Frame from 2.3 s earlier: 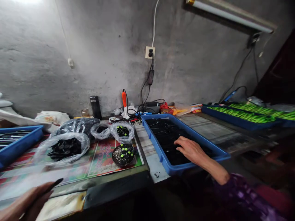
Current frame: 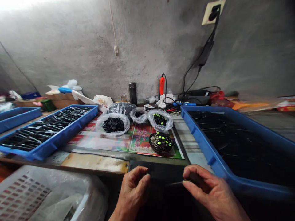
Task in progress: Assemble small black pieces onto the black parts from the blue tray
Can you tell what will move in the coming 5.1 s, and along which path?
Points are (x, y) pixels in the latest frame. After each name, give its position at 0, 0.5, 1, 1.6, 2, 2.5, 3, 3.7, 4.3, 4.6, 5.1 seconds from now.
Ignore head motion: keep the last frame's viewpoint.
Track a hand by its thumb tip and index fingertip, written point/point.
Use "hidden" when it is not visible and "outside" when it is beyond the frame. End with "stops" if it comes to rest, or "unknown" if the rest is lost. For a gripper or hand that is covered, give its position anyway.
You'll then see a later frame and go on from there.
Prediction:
long black plastic part: (147, 173) (143, 148) (148, 141) hidden hidden hidden hidden (153, 163) (147, 191) (148, 197) (144, 195)
long black plastic part: (188, 180) (183, 167) (183, 167) (183, 168) (183, 168) (183, 168) (182, 168) (176, 178) (163, 202) (160, 206) (154, 212)
left hand: (151, 173)/(150, 176) (144, 150)/(144, 152) (149, 142)/(151, 140) (158, 146)/(159, 145) (160, 146)/(160, 146) (160, 143)/(159, 145) (158, 141)/(159, 144) (165, 166)/(158, 168) (163, 197)/(158, 198) (160, 203)/(159, 201) (152, 201)/(155, 202)
right hand: (179, 180)/(183, 181) (176, 166)/(174, 173) (177, 166)/(173, 176) (177, 167)/(171, 174) (178, 167)/(173, 176) (178, 167)/(173, 175) (178, 165)/(173, 175) (173, 177)/(170, 187) (160, 205)/(159, 218) (156, 211)/outside (150, 218)/outside

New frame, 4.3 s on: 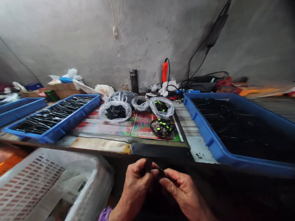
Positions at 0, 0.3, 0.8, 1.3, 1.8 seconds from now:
long black plastic part: (148, 166) (148, 170) (145, 169) (144, 173) (149, 186)
long black plastic part: (161, 174) (159, 177) (154, 182) (153, 188) (153, 184)
left hand: (161, 169)/(157, 171) (159, 174)/(158, 173) (152, 174)/(154, 175) (153, 177)/(148, 172) (151, 186)/(151, 195)
right hand: (159, 176)/(158, 187) (155, 179)/(158, 192) (150, 185)/(155, 197) (149, 190)/(152, 204) (149, 189)/(146, 184)

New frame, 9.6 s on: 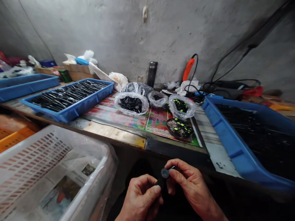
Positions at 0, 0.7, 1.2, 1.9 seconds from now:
long black plastic part: (160, 183) (161, 183) (162, 187) (164, 192)
small round black piece: (165, 173) (166, 174) (165, 181) (165, 188)
left hand: (162, 185)/(159, 192) (163, 185)/(160, 190) (166, 188)/(161, 194) (169, 191)/(163, 200)
right hand: (168, 169)/(164, 169) (168, 169)/(165, 171) (163, 171)/(167, 181) (162, 177)/(165, 189)

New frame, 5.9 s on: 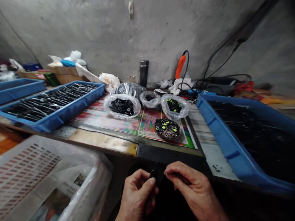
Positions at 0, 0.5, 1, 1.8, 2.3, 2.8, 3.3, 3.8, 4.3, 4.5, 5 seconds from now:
long black plastic part: (153, 175) (154, 179) (154, 182) (154, 187) (156, 191) (159, 192) (155, 193) (159, 193) (156, 194) (158, 194) (156, 191)
small round black piece: (155, 171) (156, 177) (156, 180) (155, 183) (157, 187) (159, 189) (156, 190) (159, 190) (157, 190) (159, 190) (157, 188)
left hand: (157, 177)/(151, 183) (157, 183)/(155, 188) (153, 187)/(157, 187) (159, 189)/(155, 197) (162, 193)/(157, 201) (166, 195)/(158, 201) (163, 194)/(157, 202) (165, 196)/(158, 203) (164, 195)/(156, 201) (166, 196)/(159, 202) (164, 193)/(156, 199)
right hand: (167, 172)/(165, 177) (161, 182)/(161, 184) (159, 183)/(162, 183) (153, 183)/(154, 187) (156, 183)/(154, 183) (158, 176)/(158, 188) (155, 188)/(155, 187) (158, 178)/(158, 189) (156, 188)/(155, 186) (158, 181)/(157, 187) (156, 183)/(155, 185)

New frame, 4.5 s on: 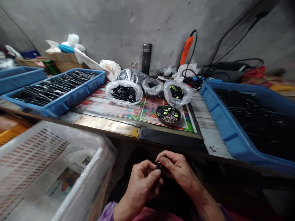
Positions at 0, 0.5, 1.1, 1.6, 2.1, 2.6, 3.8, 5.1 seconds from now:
right hand: (158, 158)/(157, 164) (156, 160)/(155, 162) (160, 158)/(159, 168) (156, 165)/(156, 164) (160, 158)/(160, 167) (155, 166)/(156, 165) stops

